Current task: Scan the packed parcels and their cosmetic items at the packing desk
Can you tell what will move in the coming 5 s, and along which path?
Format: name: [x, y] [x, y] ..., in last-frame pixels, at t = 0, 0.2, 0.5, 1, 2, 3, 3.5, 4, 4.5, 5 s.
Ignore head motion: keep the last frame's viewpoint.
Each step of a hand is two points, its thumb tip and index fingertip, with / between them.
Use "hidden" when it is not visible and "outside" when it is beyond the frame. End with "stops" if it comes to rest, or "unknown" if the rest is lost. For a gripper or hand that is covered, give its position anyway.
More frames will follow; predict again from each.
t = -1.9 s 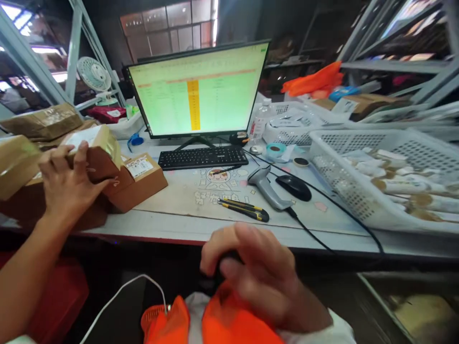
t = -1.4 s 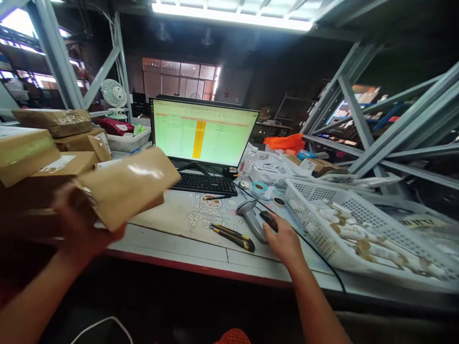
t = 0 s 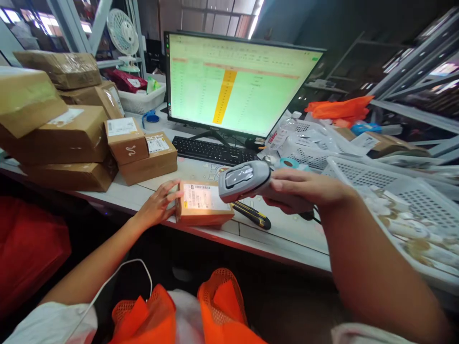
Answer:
small taped cardboard box: [204, 204] [205, 206] [194, 186] [191, 185] [191, 186] [192, 187] [192, 189] [192, 189] [188, 190] [194, 187]
grey barcode scanner: [251, 182] [247, 171] [275, 187] hidden hidden [300, 211] stops
black and yellow utility knife: [252, 214] [252, 214] [252, 214] [252, 214] [252, 214] [243, 200] [235, 192] [230, 180] [231, 197] [249, 193]
left hand: [176, 206]/[183, 195] [178, 208]/[183, 193] [179, 202]/[173, 181] [181, 202]/[170, 178] [182, 202]/[172, 178] [182, 205]/[171, 174] [181, 207]/[170, 176] [182, 209]/[170, 174] [181, 207]/[169, 175] [192, 198]/[197, 167]
right hand: [270, 185]/[257, 200] [258, 178]/[256, 190] [272, 194]/[279, 189] [242, 170]/[238, 163] [235, 158]/[235, 159] [223, 176]/[229, 186] [223, 187]/[214, 173] [223, 181]/[214, 168] [225, 198]/[213, 182] [240, 195]/[235, 181]

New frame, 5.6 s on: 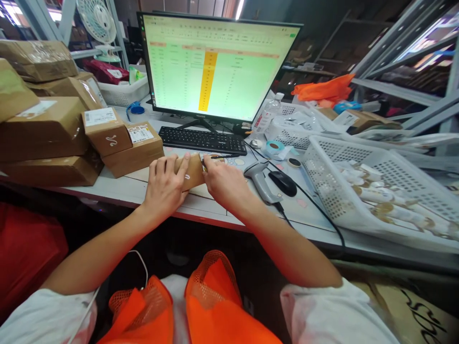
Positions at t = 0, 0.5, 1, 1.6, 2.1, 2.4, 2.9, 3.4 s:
small taped cardboard box: [186, 172] [186, 171] [183, 179] [180, 177] [177, 181] [179, 183] [183, 181] [177, 178]
black and yellow utility knife: [204, 167] [208, 184] hidden hidden [213, 186] stops
left hand: [187, 182]/[188, 154] [185, 181]/[186, 152] [184, 195]/[175, 154] [166, 194]/[158, 158] [172, 193]/[168, 174] [172, 188]/[170, 178] [177, 183]/[176, 169] [175, 199]/[171, 197]
right hand: [209, 172]/[204, 158] [211, 191]/[208, 185] [201, 178]/[185, 163] [231, 183]/[215, 175] [208, 174]/[206, 163] [176, 170]/[175, 162] [178, 153]/[192, 161] [186, 147]/[186, 148]

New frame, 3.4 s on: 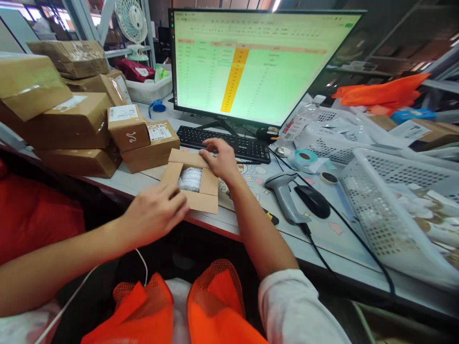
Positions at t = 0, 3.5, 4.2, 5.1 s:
small white-capped bottle: hidden [192, 165] [202, 153] [202, 155]
clear bubble wrap bag: [190, 179] [190, 179] [224, 180] [220, 164]
round white jar with blue label: hidden [236, 195] [220, 179] [219, 167]
left hand: [186, 205]/[182, 202] [190, 168]/[192, 159] [206, 154]/[203, 146] [208, 165]/[208, 144]
right hand: [203, 150]/[203, 151] [241, 234]/[221, 207] [232, 161]/[239, 172] [237, 160]/[237, 164]

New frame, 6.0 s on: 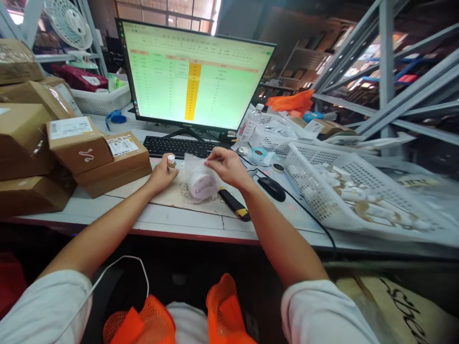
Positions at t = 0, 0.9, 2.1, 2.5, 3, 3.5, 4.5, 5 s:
grey barcode scanner: [253, 186] [253, 186] [224, 179] [228, 156] [214, 170] [209, 176] [205, 181] [205, 179]
small white-capped bottle: [171, 163] [171, 165] [171, 165] [171, 165] [173, 164] [171, 171] stops
round white jar with blue label: [202, 185] [205, 183] [202, 206] stops
left hand: [178, 171]/[175, 158] [203, 196]/[211, 178] [199, 207]/[195, 201] [189, 172]/[190, 165] [174, 155]/[170, 155] [172, 161]/[168, 158] [163, 144]/[164, 160] [160, 143]/[164, 159]

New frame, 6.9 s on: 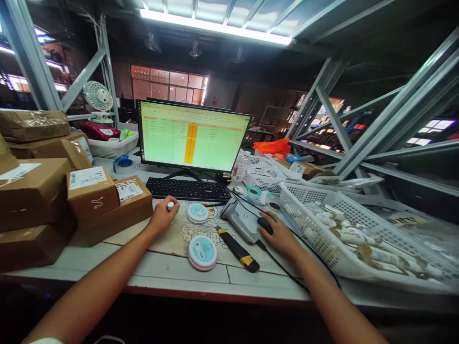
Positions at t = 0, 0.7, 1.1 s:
black computer mouse: [266, 226] [273, 225] [276, 223]
round white jar with blue label: [198, 213] [198, 213] [211, 213]
left hand: [180, 204]/[177, 206] [177, 201]/[176, 202] [212, 219]/[213, 220]
right hand: [260, 223]/[259, 211] [268, 225]/[266, 216] [269, 224]/[268, 216]

